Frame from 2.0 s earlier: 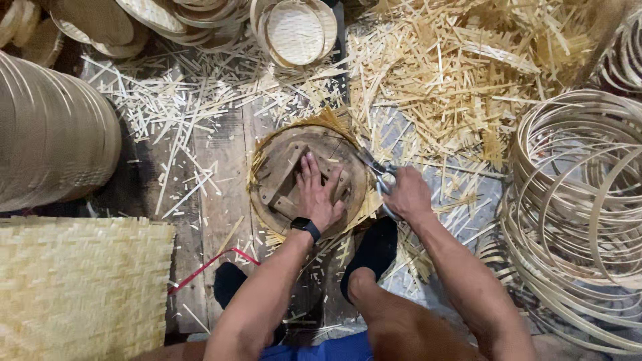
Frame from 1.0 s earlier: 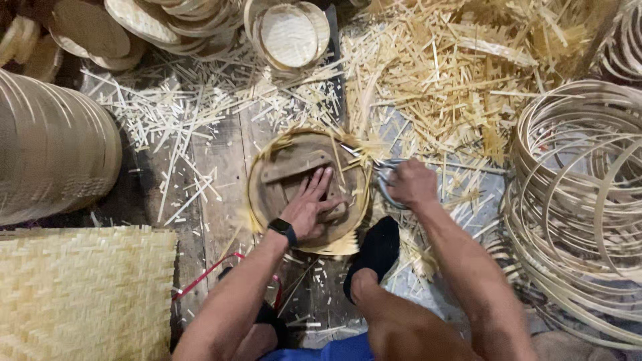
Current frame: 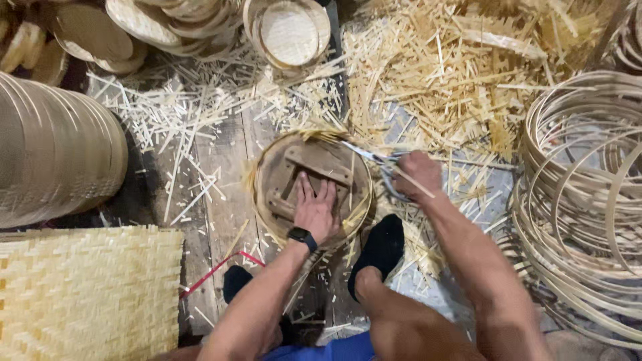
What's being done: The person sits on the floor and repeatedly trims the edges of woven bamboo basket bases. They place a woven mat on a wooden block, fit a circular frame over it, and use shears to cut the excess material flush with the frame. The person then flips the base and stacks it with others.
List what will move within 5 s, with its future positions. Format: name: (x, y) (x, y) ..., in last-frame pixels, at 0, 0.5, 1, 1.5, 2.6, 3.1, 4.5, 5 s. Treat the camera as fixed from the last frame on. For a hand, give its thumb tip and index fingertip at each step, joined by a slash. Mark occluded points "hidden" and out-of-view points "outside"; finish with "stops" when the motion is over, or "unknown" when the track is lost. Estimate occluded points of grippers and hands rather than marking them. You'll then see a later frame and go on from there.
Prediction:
metal shears: (381, 162) (385, 165) (386, 166) (386, 163) (406, 167) (387, 165) (372, 167) (365, 159)
left hand: (335, 220)/(330, 181) (322, 213)/(335, 192) (319, 219)/(334, 192) (345, 218)/(336, 170) (343, 213)/(322, 176) (348, 221)/(331, 184) (316, 228)/(336, 215) (351, 220)/(326, 178)
right hand: (396, 179)/(407, 169) (397, 177)/(412, 174) (400, 177)/(412, 172) (401, 175)/(411, 171) (402, 182)/(421, 179) (403, 177)/(413, 174) (392, 177)/(402, 167) (379, 176)/(400, 167)

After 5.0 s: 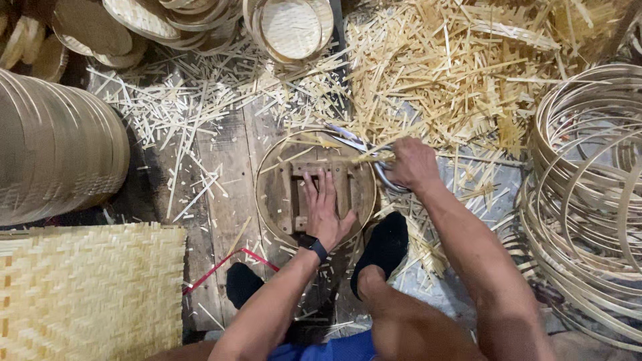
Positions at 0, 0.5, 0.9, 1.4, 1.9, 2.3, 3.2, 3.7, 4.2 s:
metal shears: (367, 150) (428, 150) (422, 148) stops
round wooden block with handle: (316, 189) (318, 187) (318, 187) (317, 184) (314, 187) (311, 186) (313, 172) (306, 153) (374, 210)
round woven bamboo tray: (316, 189) (317, 185) (318, 188) (316, 184) (314, 187) (312, 186) (313, 172) (289, 147) (255, 146)
left hand: (353, 212)/(328, 171) (331, 144)/(326, 133) (348, 134)/(341, 132) (282, 134)/(273, 146) (263, 166)/(257, 167) (262, 205)/(262, 208) (287, 220)/(282, 215) (273, 199)/(252, 174) (190, 161)/(197, 156)
right hand: (382, 167)/(403, 159) (425, 189)/(449, 166) (371, 177)/(374, 180) (368, 194)/(372, 194) (368, 202)/(370, 203) (365, 201)/(368, 204) (360, 189)/(374, 176) (316, 156)/(315, 145) (427, 201)/(395, 181)

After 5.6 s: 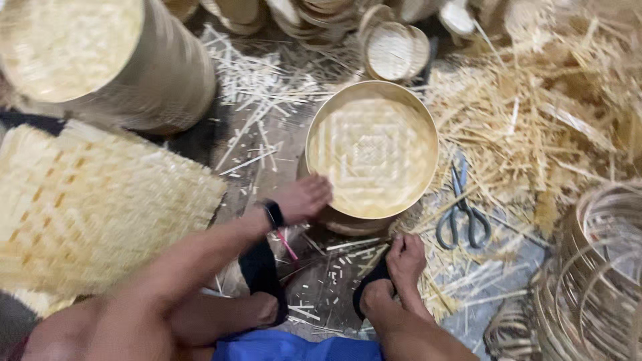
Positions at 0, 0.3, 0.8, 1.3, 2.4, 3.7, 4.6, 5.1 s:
round woven bamboo tray: (372, 149) (140, 23) (49, 37) (51, 40) (52, 41) (86, 54) stops
square woven bamboo mat: (95, 206) (95, 206) (95, 206) (95, 206) (95, 206) (127, 205) (357, 182) (369, 178)
left hand: (314, 200)/(330, 187) (154, 87)/(164, 92) (102, 100)/(103, 80) (104, 95)/(108, 74) (138, 54)/(123, 48) (87, 215)/(77, 205) (301, 174)/(295, 173) (319, 185)/(315, 184)
right hand: (398, 236)/(398, 239) (399, 234)/(399, 236) (399, 231)/(400, 234) (399, 229)/(401, 232) (400, 231)/(403, 234) (398, 235)/(401, 236) (413, 208)/(419, 205) (350, 214)/(360, 184)

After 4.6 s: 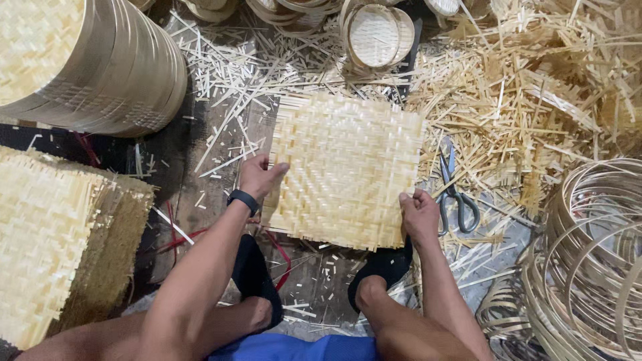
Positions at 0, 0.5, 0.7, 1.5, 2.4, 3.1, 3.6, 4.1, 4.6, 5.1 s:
square woven bamboo mat: (344, 170) (356, 167) (388, 194) (352, 173) (372, 169) stops
bamboo hoop: hidden hidden hidden hidden outside (436, 144) (430, 139) (407, 175) (409, 152) (393, 162)
left hand: (286, 166)/(279, 165) (306, 177)/(301, 177) (358, 231)/(359, 234) (299, 171)/(287, 167) (382, 122)/(372, 97) (325, 116)/(337, 139) (315, 99)/(322, 117) (305, 123)/(309, 152) (296, 128)/(300, 162) (294, 132)/(300, 150)
right hand: (402, 195)/(408, 191) (339, 206)/(347, 175) (344, 204)/(354, 177) (403, 210)/(420, 187) outside (581, 145)/(587, 112) (587, 137)/(546, 134) (543, 139)/(520, 167) (547, 150)/(511, 165) (523, 157)/(497, 186)

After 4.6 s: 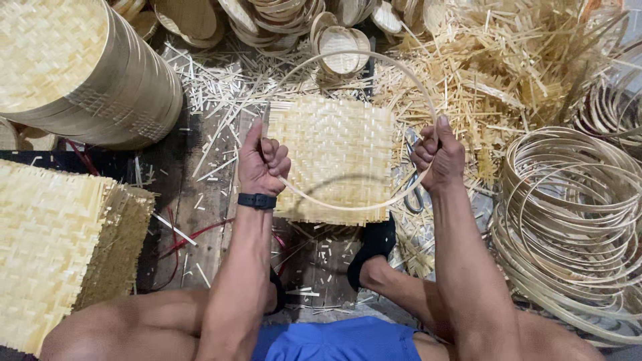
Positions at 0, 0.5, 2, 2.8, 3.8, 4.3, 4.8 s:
square woven bamboo mat: (329, 160) (329, 160) (329, 160) (329, 160) (317, 144) (323, 143) (317, 151)
bamboo hoop: (351, 130) (340, 140) (313, 158) (312, 162) (317, 148) stops
left hand: (254, 121)/(261, 151) (253, 125)/(260, 140) (258, 162)/(254, 152) (258, 170)/(254, 159) (288, 119)/(282, 108) (317, 100)/(318, 96) (320, 101)/(311, 116)
right hand: (447, 115)/(427, 132) (434, 123)/(421, 149) (369, 164)/(374, 154) (368, 165)/(372, 162) (290, 202)/(299, 167) (308, 149)/(311, 135) (339, 96)/(340, 102)

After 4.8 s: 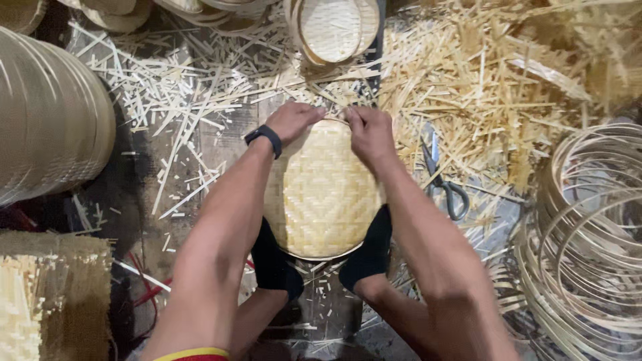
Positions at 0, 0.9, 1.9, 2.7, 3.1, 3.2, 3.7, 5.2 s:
metal shears: (439, 180) (439, 180) (439, 180) (439, 180) (439, 180) (439, 180) (439, 180) (383, 192)
round wooden block with handle: hidden hidden hidden (339, 186) (318, 207) (316, 208) (314, 220) (305, 206)
square woven bamboo mat: (323, 188) (313, 190) (321, 203) (341, 189) (319, 211) (317, 212) (316, 225) (307, 212)
bamboo hoop: (323, 189) (313, 191) (321, 204) (341, 190) (319, 211) (317, 212) (315, 225) (306, 211)
left hand: (324, 111)/(313, 124) (264, 129)/(259, 147) (228, 187)/(228, 193) (221, 164)/(267, 162) (292, 197)/(253, 177) (300, 206)/(261, 182) (293, 216)/(271, 182) (338, 232)/(349, 193)
right hand: (352, 110)/(353, 114) (370, 133)/(371, 145) (422, 202)/(423, 213) (431, 179)/(405, 175) (348, 204)/(364, 175) (332, 204)/(343, 165) (333, 212)/(352, 178) (383, 207)/(404, 194)

